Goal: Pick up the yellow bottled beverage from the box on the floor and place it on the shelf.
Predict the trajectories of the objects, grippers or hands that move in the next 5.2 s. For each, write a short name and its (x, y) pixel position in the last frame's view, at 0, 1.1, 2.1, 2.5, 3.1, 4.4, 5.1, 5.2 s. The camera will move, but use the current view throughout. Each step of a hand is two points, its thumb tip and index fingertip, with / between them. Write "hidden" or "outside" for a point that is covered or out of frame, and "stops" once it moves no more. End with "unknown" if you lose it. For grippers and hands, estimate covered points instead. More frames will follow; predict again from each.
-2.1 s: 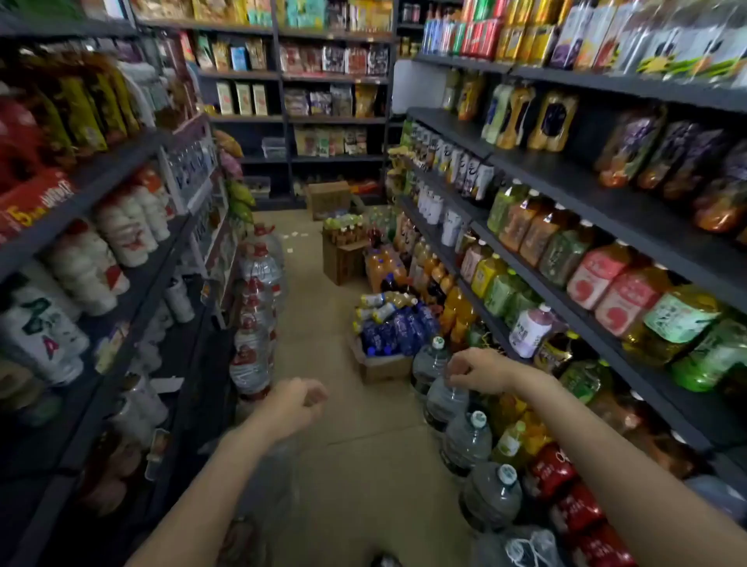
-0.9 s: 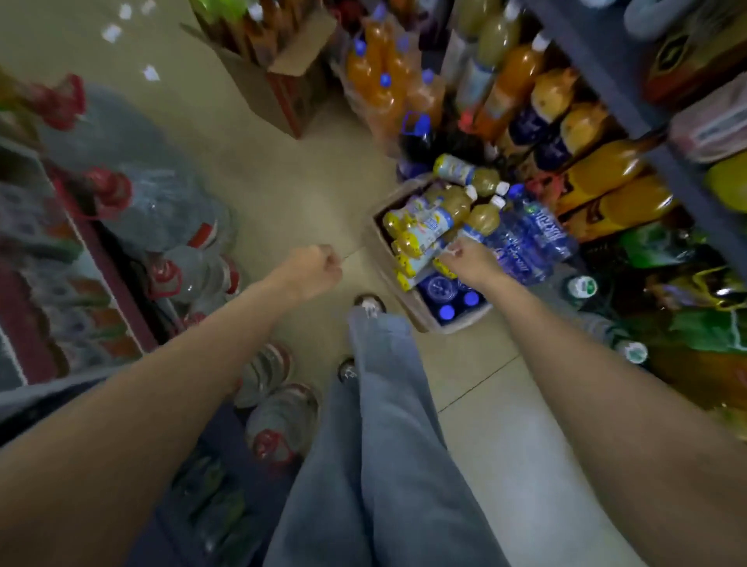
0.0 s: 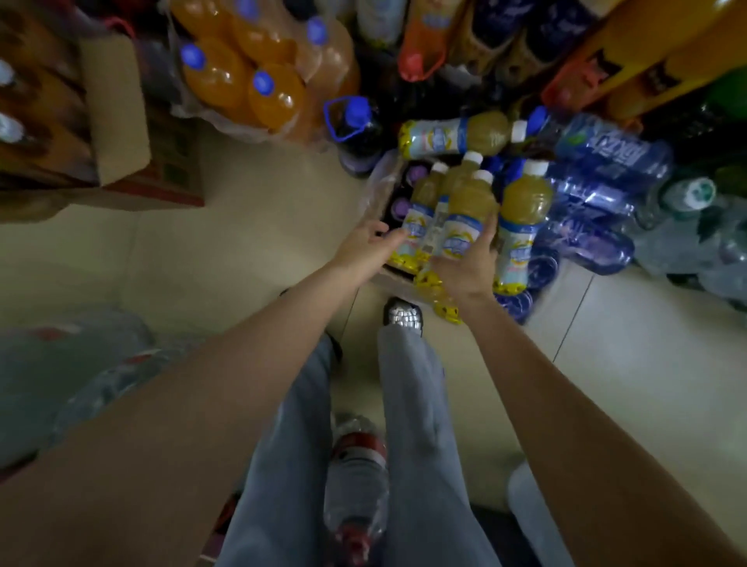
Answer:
yellow drink bottle with white cap: (418, 217) (369, 149) hidden hidden hidden hidden hidden hidden
yellow drink bottle with white cap: (462, 231) (519, 180) hidden hidden hidden hidden hidden hidden
left hand: (416, 228)/(393, 230) (421, 141)/(385, 123) unknown
right hand: (429, 259)/(488, 211) (508, 219)/(544, 189) unknown

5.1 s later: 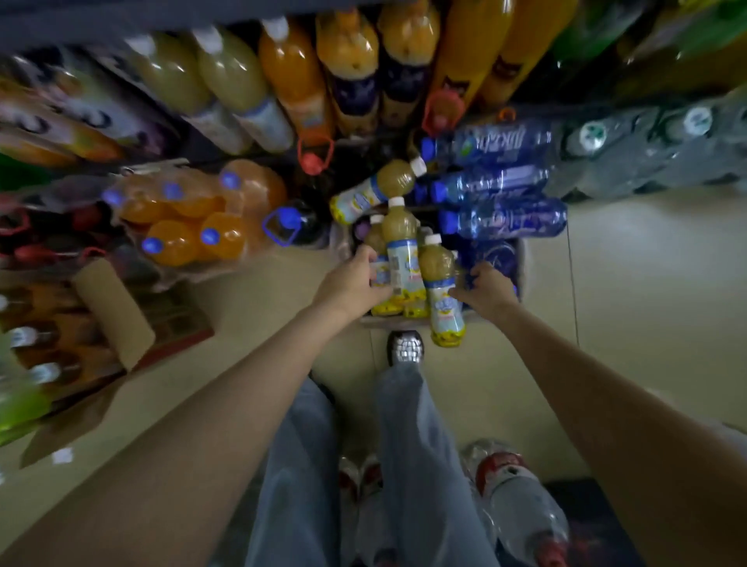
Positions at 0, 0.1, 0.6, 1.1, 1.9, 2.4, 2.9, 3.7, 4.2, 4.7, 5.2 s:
yellow drink bottle with white cap: (404, 257) (404, 257) (404, 252) (407, 272) (360, 266) hidden hidden hidden hidden hidden hidden
yellow drink bottle with white cap: (441, 290) (441, 290) (440, 283) (450, 296) (435, 248) hidden hidden hidden hidden hidden hidden
left hand: (396, 290)/(376, 264) (406, 290)/(388, 269) (429, 284)/(417, 283) (428, 267)/(407, 264) (383, 266)/(374, 245) unknown
right hand: (449, 292)/(473, 278) (440, 300)/(464, 280) (430, 303)/(450, 289) (450, 330)/(471, 321) (425, 303)/(410, 267) unknown

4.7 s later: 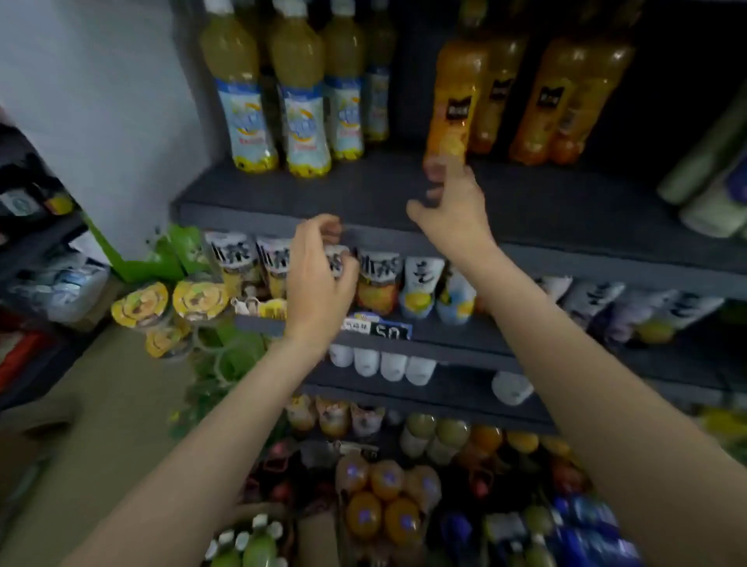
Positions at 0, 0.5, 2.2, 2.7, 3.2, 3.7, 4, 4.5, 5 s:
yellow drink bottle with white cap: outside outside outside (460, 557) (376, 333) (273, 141) (264, 121) (286, 117) (290, 114)
yellow drink bottle with white cap: (516, 524) (516, 524) (528, 537) (524, 534) (536, 327) (380, 124) (372, 114) (358, 108) (348, 90)
left hand: (343, 246)/(336, 220) (496, 504)/(483, 478) outside (482, 559)/(468, 546) (408, 356)/(391, 325) (305, 169)/(271, 122) (295, 143)/(264, 108) (312, 141)/(280, 106) (308, 170)/(275, 134)
right hand: (409, 199)/(425, 163) (613, 534)/(619, 506) (514, 526)/(514, 527) (512, 535)/(514, 523) (495, 356)/(507, 307) (363, 149)/(385, 110) (356, 131)/(380, 109) (358, 175)/(375, 151) (353, 162)/(368, 141)

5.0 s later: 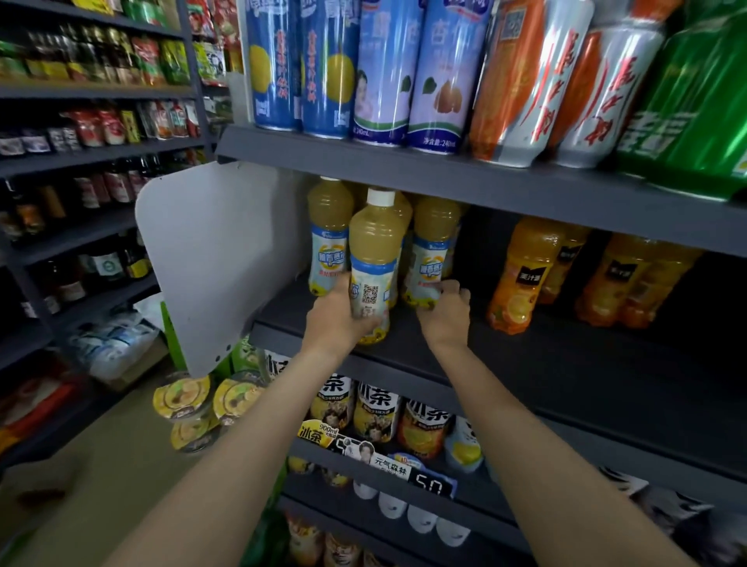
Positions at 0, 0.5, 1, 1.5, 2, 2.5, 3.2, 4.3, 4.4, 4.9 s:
yellow drink bottle with white cap: (375, 267) (415, 262) stops
yellow drink bottle with white cap: outside outside outside outside outside outside outside (520, 326) (494, 311) (454, 273)
yellow drink bottle with white cap: outside outside outside outside outside outside outside (386, 315) (371, 297) (357, 261)
left hand: (381, 315)/(356, 276) (391, 320)/(375, 289) (380, 399)/(387, 378) outside outside outside outside (424, 339)/(391, 288) (407, 317)/(375, 271) (377, 284)/(348, 238)
right hand: (421, 305)/(437, 287) (399, 320)/(422, 296) (435, 352)/(456, 318) outside outside outside outside (496, 370)/(519, 319) (469, 347)/(492, 306) (439, 305)/(469, 277)

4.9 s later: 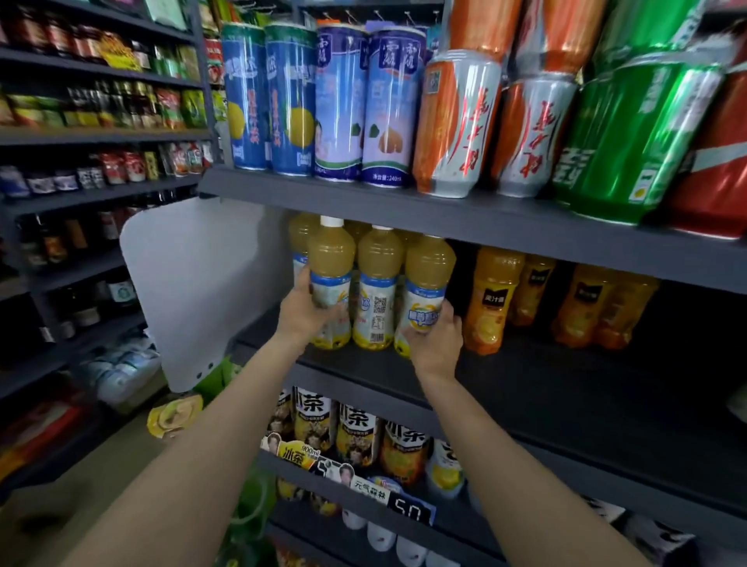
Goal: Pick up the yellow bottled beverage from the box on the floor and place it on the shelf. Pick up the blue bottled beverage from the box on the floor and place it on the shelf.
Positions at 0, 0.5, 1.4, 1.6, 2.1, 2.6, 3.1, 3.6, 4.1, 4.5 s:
left hand: (348, 305)/(322, 263) (329, 321)/(304, 277) outside outside outside outside outside outside unknown
right hand: (408, 325)/(437, 299) (406, 338)/(429, 317) outside outside outside outside outside outside unknown

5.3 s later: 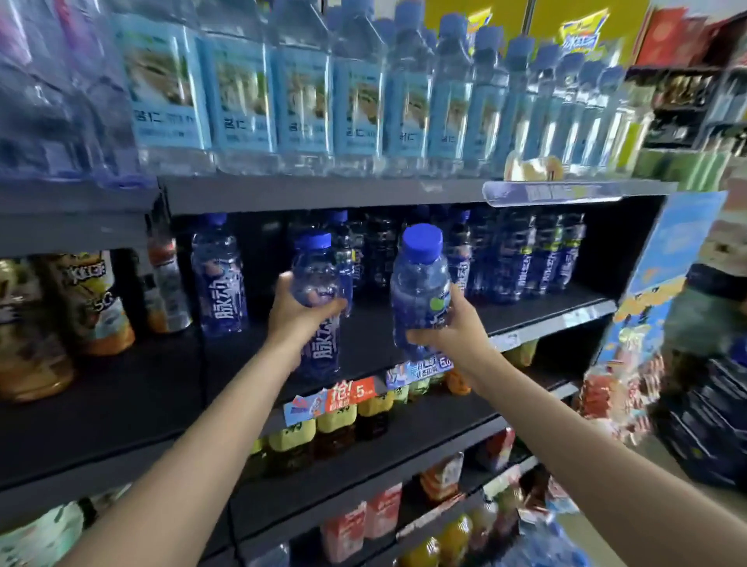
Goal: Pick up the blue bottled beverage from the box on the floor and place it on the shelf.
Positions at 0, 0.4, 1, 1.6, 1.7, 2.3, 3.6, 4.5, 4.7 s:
blue drink bottle with blue cap: (316, 304) (336, 294) (393, 268) (398, 276) hidden hidden hidden hidden hidden
blue drink bottle with blue cap: (421, 292) (395, 272) (398, 251) hidden hidden hidden hidden hidden hidden
left hand: (343, 302)/(313, 285) (353, 328)/(301, 300) (390, 303)/(357, 294) (235, 408)/(212, 390) outside/(59, 566) unknown
right hand: (407, 342)/(419, 292) (383, 295)/(402, 280) (421, 306)/(416, 298) (289, 340)/(279, 319) (182, 430)/(165, 403) unknown

